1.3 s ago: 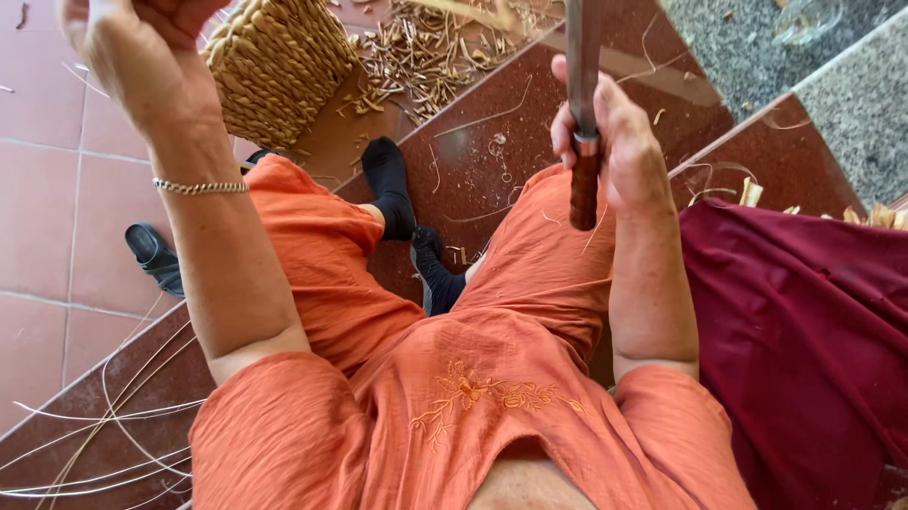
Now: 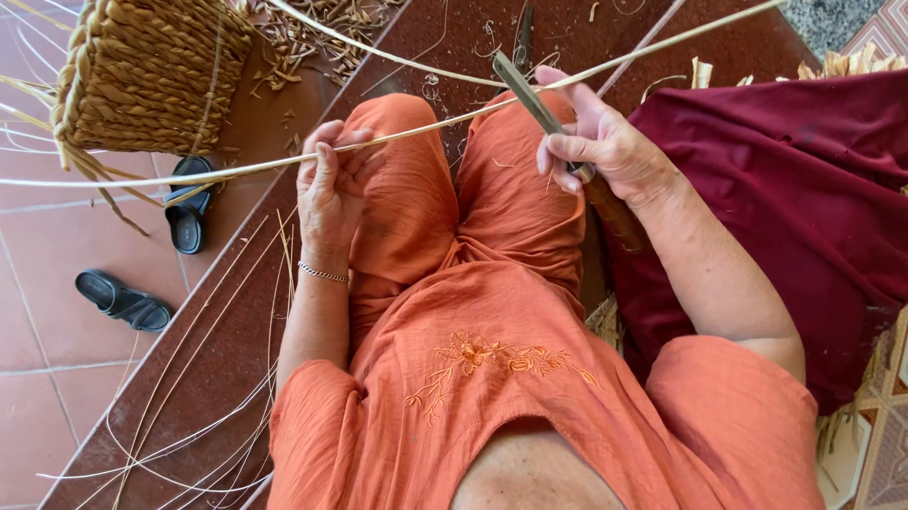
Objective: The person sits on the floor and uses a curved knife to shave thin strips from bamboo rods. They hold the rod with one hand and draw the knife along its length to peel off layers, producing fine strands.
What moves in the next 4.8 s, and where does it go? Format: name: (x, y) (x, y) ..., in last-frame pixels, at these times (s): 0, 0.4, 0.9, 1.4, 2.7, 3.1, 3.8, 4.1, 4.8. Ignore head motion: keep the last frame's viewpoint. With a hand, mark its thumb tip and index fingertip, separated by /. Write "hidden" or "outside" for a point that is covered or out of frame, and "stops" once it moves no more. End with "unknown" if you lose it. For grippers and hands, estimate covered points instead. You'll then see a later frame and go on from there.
wooden-handled knife: (567, 149) (570, 142) (600, 142) (577, 155) (653, 89) (551, 121) (562, 125) (567, 128) (823, 113)
long thin bamboo strip: (426, 129) (495, 101) (491, 89) (489, 104) (492, 118) (515, 129) (490, 147) (485, 155) (451, 84)
long thin bamboo strip: (411, 64) (423, 80) (486, 61) (506, 92) (490, 106) (534, 116) (509, 134) (504, 142) (471, 69)
left hand: (318, 146)/(342, 131) (398, 131)/(396, 103) (462, 71)/(462, 68) (469, 110)/(486, 82) (405, 159)/(416, 132) (511, 154)/(508, 113) (486, 162)/(487, 144) (473, 171)/(475, 157) (403, 125)/(408, 106)
right hand: (551, 145)/(534, 86) (563, 151)/(545, 87) (586, 154)/(580, 85) (575, 158)/(572, 105) (641, 88)/(658, 36) (563, 137)/(562, 86) (564, 134)/(564, 63) (571, 134)/(568, 61) outside/(901, 24)

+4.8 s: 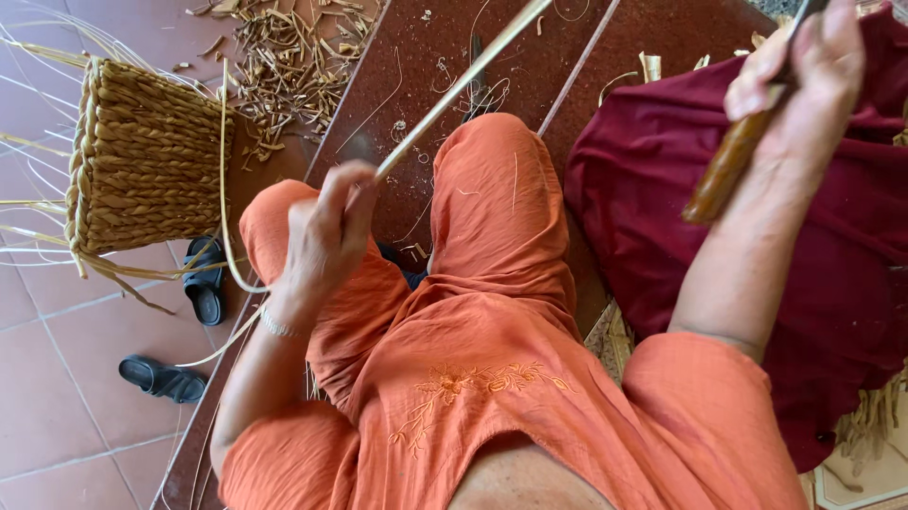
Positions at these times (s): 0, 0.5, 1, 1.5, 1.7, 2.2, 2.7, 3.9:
wooden-handled knife: (759, 113) (610, 162) (552, 123) (757, 131) (670, 172) (469, 174) (517, 125) (517, 112)
long thin bamboo strip: (404, 144) (467, 25) (468, 66) (374, 141) (374, 141) (374, 141) (352, 166) (364, 137)
long thin bamboo strip: (418, 130) (265, 168) (491, 95) (500, 97) (455, 126) (431, 166) (416, 169) (428, 155)
left hand: (367, 186)/(368, 170) outside (468, 118)/(467, 106) (311, 164)/(308, 155) (382, 163)/(383, 157) (417, 182)/(419, 169) (331, 239)/(336, 231) (341, 236)/(349, 228)
right hand: (819, 36)/(806, 27) (621, 148)/(608, 86) (551, 108)/(545, 55) (876, 18)/outside (730, 70)/(689, 36) (469, 165)/(456, 144) (525, 107)/(513, 94) (517, 97)/(511, 99)

